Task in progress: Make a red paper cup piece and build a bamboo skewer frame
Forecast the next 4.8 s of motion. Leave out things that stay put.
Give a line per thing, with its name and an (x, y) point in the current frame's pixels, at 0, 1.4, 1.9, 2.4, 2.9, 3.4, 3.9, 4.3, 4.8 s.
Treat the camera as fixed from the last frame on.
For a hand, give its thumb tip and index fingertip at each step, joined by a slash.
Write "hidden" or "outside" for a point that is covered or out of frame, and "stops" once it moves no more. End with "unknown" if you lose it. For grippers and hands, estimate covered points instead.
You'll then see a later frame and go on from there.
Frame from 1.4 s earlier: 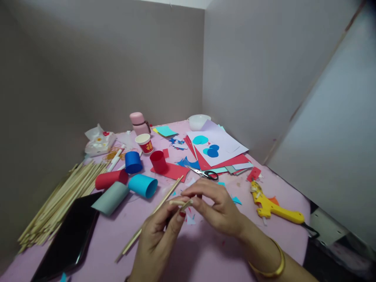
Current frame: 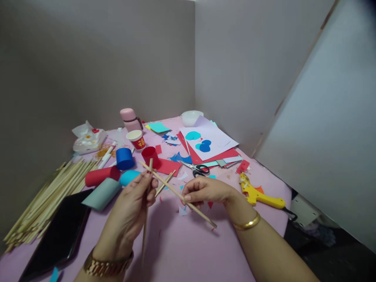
bamboo skewer: (146, 211) (151, 224) (147, 228) (174, 212) (162, 215) (148, 197) (140, 201) (142, 204) (142, 204)
bamboo skewer: (179, 196) (180, 214) (171, 205) (178, 211) (171, 202) (166, 196) (163, 203) stops
left hand: (158, 172)/(154, 178) (163, 186)/(164, 189) (193, 245)/(201, 241) (183, 237)/(187, 228) (161, 190)/(163, 179) (155, 189)/(164, 186) (148, 194)/(156, 187) (149, 203)/(156, 208) (149, 203)/(155, 202)
right hand: (183, 203)/(185, 207) (167, 206)/(167, 208) (165, 204)/(167, 212) (165, 202)/(165, 205) (162, 203)/(162, 216) (164, 200)/(163, 213) (185, 171)/(175, 182) (201, 160)/(191, 171) (214, 153)/(204, 163)

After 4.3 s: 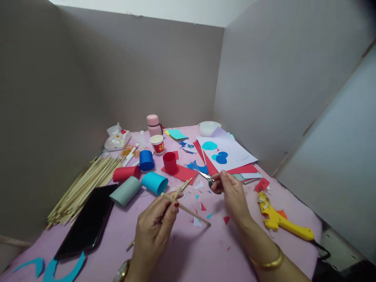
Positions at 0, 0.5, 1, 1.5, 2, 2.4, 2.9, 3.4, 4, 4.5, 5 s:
bamboo skewer: (169, 204) (168, 204) (168, 207) (170, 214) (171, 214) (170, 212) (166, 218) (171, 219) stops
bamboo skewer: (187, 210) (185, 208) (185, 210) (186, 223) (185, 223) (184, 219) (182, 225) stops
left hand: (175, 205)/(181, 210) (175, 204)/(179, 204) (174, 205)/(180, 208) (177, 213)/(186, 212) (176, 215)/(186, 215) (175, 213)/(185, 206) (176, 221)/(186, 207) (177, 226)/(186, 210) stops
right hand: (224, 170)/(212, 180) (238, 165)/(226, 174) (241, 165)/(231, 173) (233, 172)/(226, 178) (227, 174)/(220, 181) (221, 174)/(216, 183) (213, 180)/(210, 191) (210, 183)/(207, 193) stops

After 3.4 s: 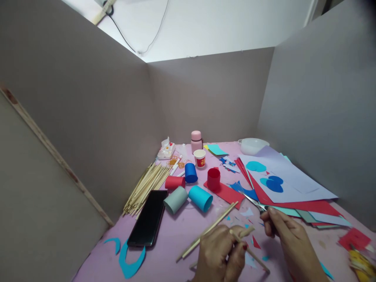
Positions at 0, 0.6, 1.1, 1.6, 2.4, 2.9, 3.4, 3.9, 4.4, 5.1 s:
bamboo skewer: (235, 239) (236, 240) (236, 239) (235, 239) hidden hidden (232, 232) (236, 238) (218, 218) (237, 258)
bamboo skewer: (250, 252) (251, 251) (250, 250) (250, 250) (245, 241) (243, 237) (243, 242) (244, 251) (266, 224) (252, 270)
right hand: (269, 209)/(263, 221) (267, 208)/(261, 220) (267, 207)/(260, 220) (267, 208)/(260, 219) (268, 200)/(260, 214) (251, 233)/(239, 233) (245, 251)/(237, 256) (243, 261)/(239, 271) (259, 218)/(251, 219) (246, 272)/(241, 258)

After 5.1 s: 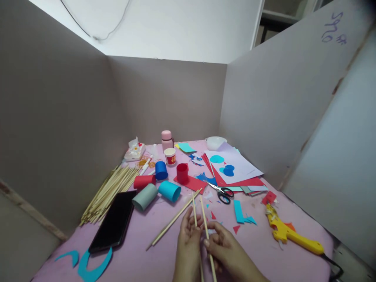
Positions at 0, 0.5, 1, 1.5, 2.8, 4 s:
bamboo skewer: (197, 233) (205, 221) (208, 228) (207, 231) (207, 229) (181, 241)
bamboo skewer: (207, 237) (209, 226) (211, 227) (210, 230) (210, 229) (219, 243)
bamboo skewer: (176, 218) (176, 218) (176, 218) (179, 216) (169, 205) (169, 207)
bamboo skewer: (173, 220) (173, 220) (173, 220) (177, 217) (165, 205) (166, 206)
left hand: (201, 221)/(192, 207) (208, 238)/(206, 219) (167, 213)/(166, 206) (168, 224)/(172, 227) (171, 217)/(171, 209) (184, 248)/(184, 238)
right hand: (202, 239)/(201, 233) (201, 241)/(204, 236) (205, 237)/(204, 234) (203, 235)/(204, 234) (203, 233)/(204, 229) (218, 238)/(211, 224)

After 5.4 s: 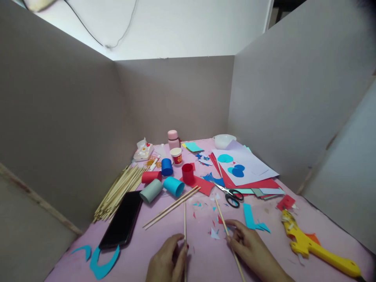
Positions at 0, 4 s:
bamboo skewer: (185, 239) (159, 239)
bamboo skewer: (173, 208) (187, 203)
right hand: (227, 237)/(222, 225) (185, 203)/(179, 200)

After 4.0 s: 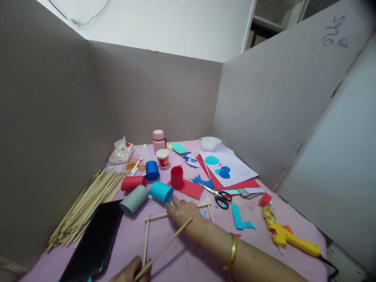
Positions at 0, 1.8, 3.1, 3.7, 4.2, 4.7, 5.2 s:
bamboo skewer: (178, 211) (184, 214) (190, 215) stops
bamboo skewer: hidden (163, 243) hidden hidden outside outside (145, 265)
right hand: (175, 211)/(169, 208) (209, 211)/(205, 208) unknown

